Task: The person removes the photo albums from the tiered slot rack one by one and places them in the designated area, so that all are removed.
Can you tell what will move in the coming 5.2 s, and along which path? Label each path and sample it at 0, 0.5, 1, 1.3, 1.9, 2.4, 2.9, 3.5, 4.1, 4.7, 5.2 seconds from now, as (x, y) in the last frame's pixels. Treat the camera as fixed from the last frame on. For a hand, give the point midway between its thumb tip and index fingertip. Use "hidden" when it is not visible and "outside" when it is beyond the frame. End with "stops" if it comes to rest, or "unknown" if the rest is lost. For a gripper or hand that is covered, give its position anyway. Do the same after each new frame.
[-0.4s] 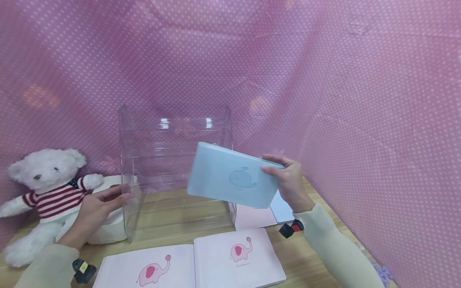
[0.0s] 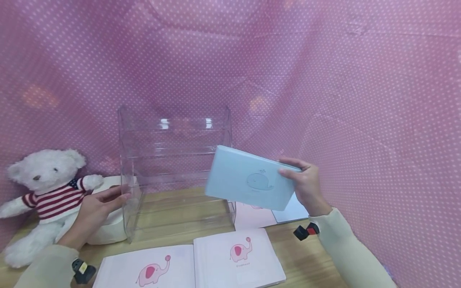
light blue whale photo album: (251, 179) (273, 182) (290, 196) (297, 205) (306, 219) (309, 231) (309, 238) (307, 243) stops
right hand: (275, 165) (296, 168) (311, 180) (316, 186) (321, 197) (318, 203) (312, 208) (305, 212) (306, 210) (309, 205) (311, 184)

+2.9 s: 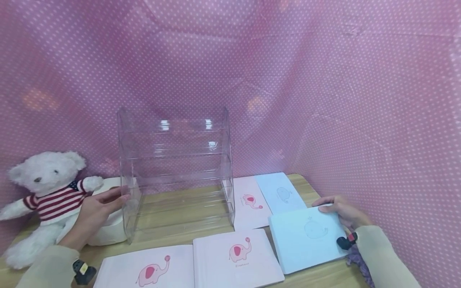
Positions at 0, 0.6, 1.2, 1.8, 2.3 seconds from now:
right hand: (311, 208) (305, 212) (305, 210) (308, 205) (310, 184)

